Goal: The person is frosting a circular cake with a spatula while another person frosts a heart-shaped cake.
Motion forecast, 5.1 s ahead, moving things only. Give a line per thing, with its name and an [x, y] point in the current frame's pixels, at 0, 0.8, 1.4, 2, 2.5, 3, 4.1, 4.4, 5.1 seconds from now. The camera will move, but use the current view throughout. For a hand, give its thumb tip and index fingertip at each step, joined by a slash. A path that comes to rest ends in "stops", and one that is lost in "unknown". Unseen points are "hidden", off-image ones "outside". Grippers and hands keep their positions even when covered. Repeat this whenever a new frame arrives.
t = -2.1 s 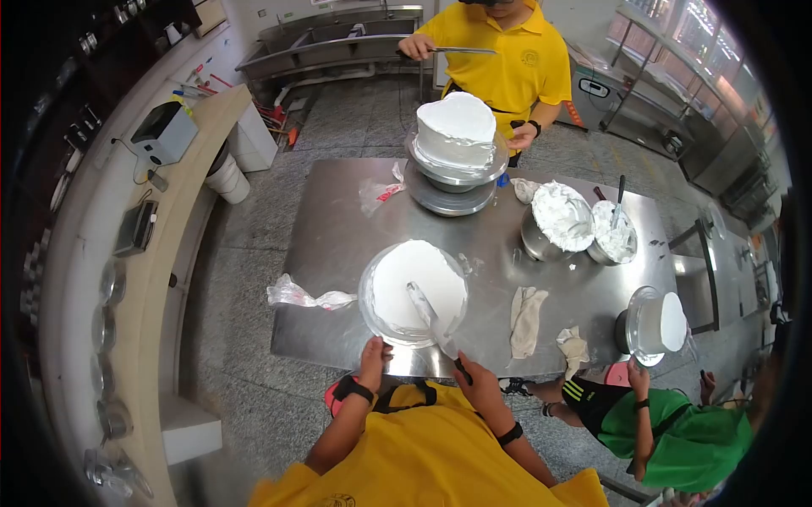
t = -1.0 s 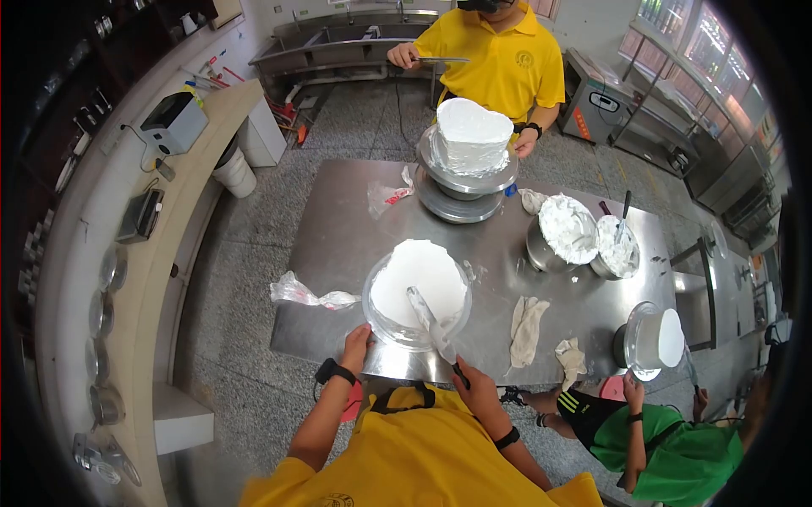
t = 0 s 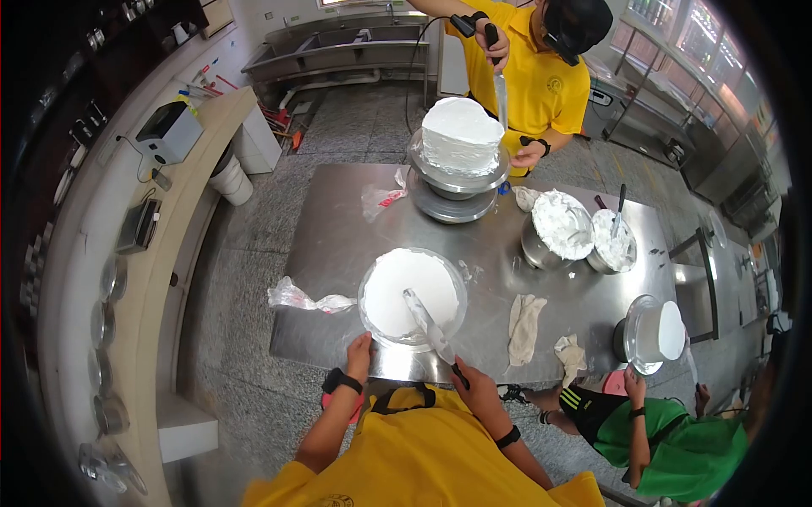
black-handled icing spatula: [435, 337] [439, 330] [428, 336] [394, 350] [458, 328] [470, 325] [454, 321] [452, 321] [443, 333]
left hand: [369, 331]/[375, 334] [377, 338]/[384, 342] [366, 339]/[370, 333] [365, 344]/[372, 339] [365, 336]/[372, 334] [367, 349]/[375, 347] [382, 339]/[386, 343] [383, 341]/[387, 345] [387, 344]/[390, 348]
right hand: [455, 376]/[459, 354] [457, 371]/[461, 349] [448, 374]/[451, 353] [429, 382]/[427, 362] [472, 356]/[458, 348] [485, 353]/[466, 347] [469, 341]/[450, 342] [466, 340]/[448, 342] [462, 358]/[444, 358]

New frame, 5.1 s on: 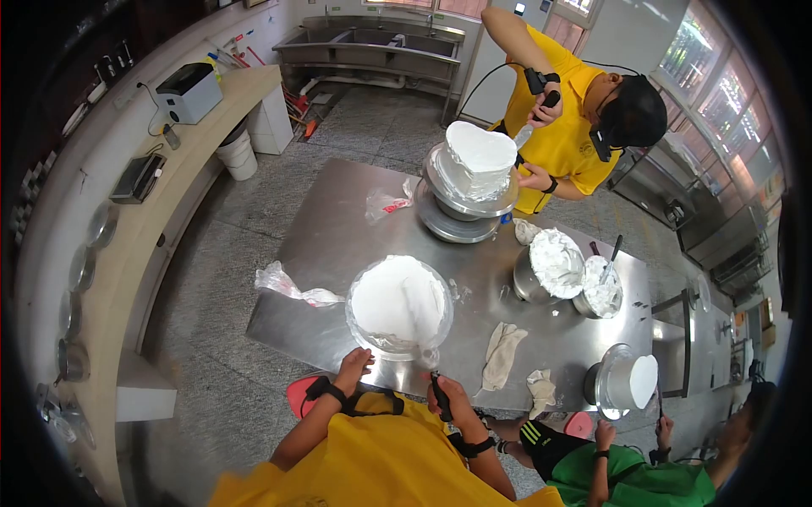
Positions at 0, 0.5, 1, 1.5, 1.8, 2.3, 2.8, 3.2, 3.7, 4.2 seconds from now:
black-handled icing spatula: [426, 346] [452, 334] [424, 339] [420, 335] [416, 336] stops
left hand: [366, 347]/[368, 352] [340, 324]/[349, 329] [345, 320]/[351, 322] [364, 350]/[369, 354] [335, 324]/[350, 327] [359, 350]/[364, 347] [364, 360]/[369, 354] [348, 328]/[355, 331] [370, 349]/[373, 354] [355, 340]/[361, 342]
right hand: [441, 373]/[423, 370] [460, 370]/[465, 356] [435, 376]/[440, 360] [430, 373]/[438, 356] [429, 375]/[435, 358] stops

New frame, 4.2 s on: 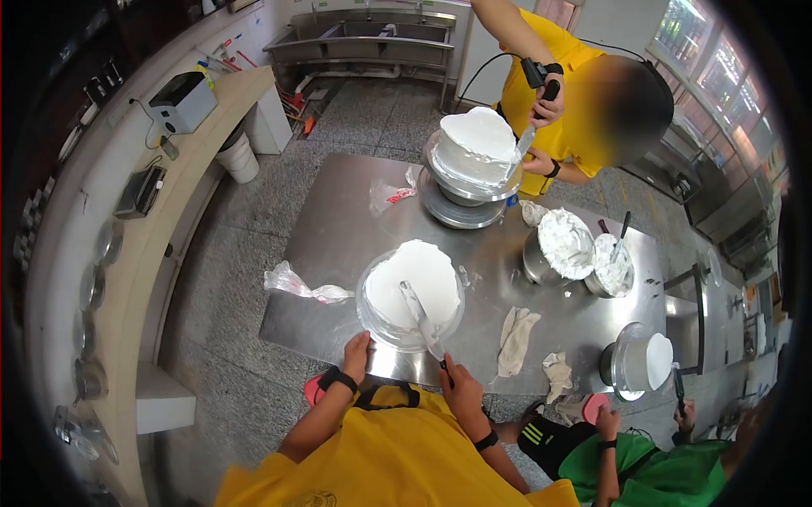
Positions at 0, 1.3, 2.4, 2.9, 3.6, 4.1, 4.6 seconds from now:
left hand: [369, 334]/[375, 336] [364, 334]/[368, 332] [384, 361]/[390, 351] [358, 331]/[362, 319] [396, 358]/[401, 354] [359, 337]/[366, 326] [387, 361]/[394, 352]

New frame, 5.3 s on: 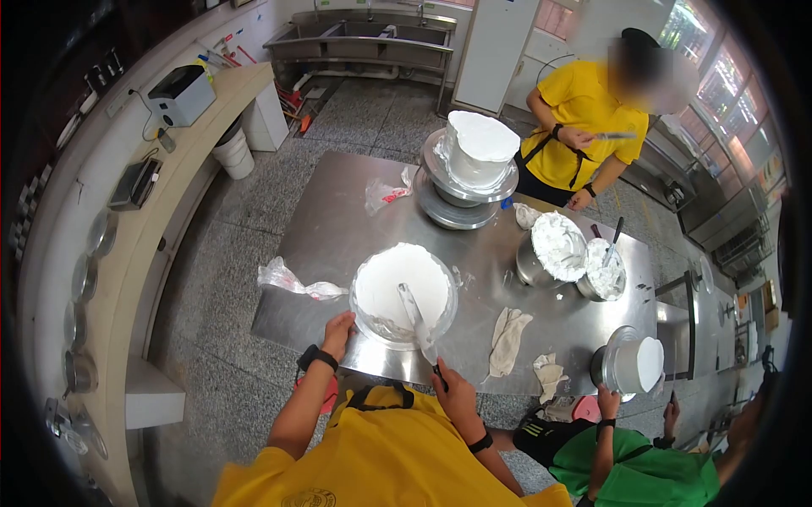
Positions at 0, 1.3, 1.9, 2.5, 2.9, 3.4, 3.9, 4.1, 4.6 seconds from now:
left hand: [353, 312]/[357, 310] [375, 344]/[381, 342] [358, 321]/[364, 323] [350, 318]/[360, 323] [368, 340]/[376, 342] [347, 318]/[357, 320] [384, 352]/[391, 351] [368, 341]/[372, 333] [372, 351]/[376, 344]

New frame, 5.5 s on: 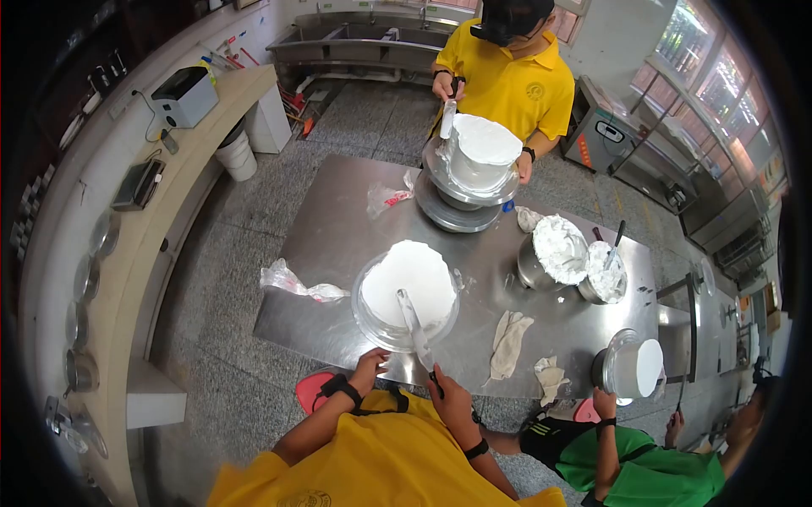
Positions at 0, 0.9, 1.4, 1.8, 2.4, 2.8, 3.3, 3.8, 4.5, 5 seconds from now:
left hand: [383, 358]/[388, 352] [377, 360]/[383, 349] [357, 339]/[363, 328] [378, 361]/[384, 350] [379, 363]/[387, 351] [358, 340]/[363, 330] [384, 368]/[390, 353] [350, 336]/[357, 322] [352, 331]/[359, 319] [377, 361]/[384, 352]

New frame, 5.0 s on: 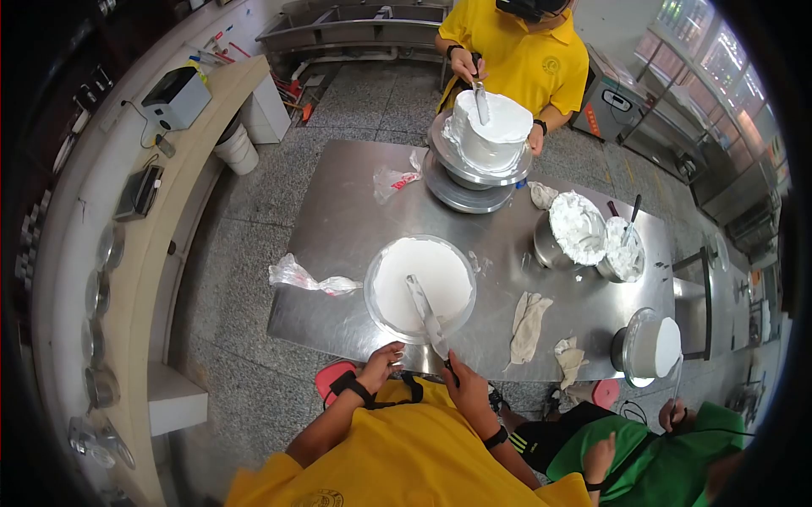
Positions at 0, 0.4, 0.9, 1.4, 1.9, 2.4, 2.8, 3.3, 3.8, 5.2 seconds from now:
left hand: [395, 354]/[401, 343] [372, 331]/[378, 319] [393, 342]/[397, 333] [382, 341]/[388, 333] [374, 329]/[379, 317] [397, 355]/[404, 344] [374, 331]/[378, 322] [386, 339]/[390, 328] [392, 354]/[400, 340] [379, 341]/[386, 330]

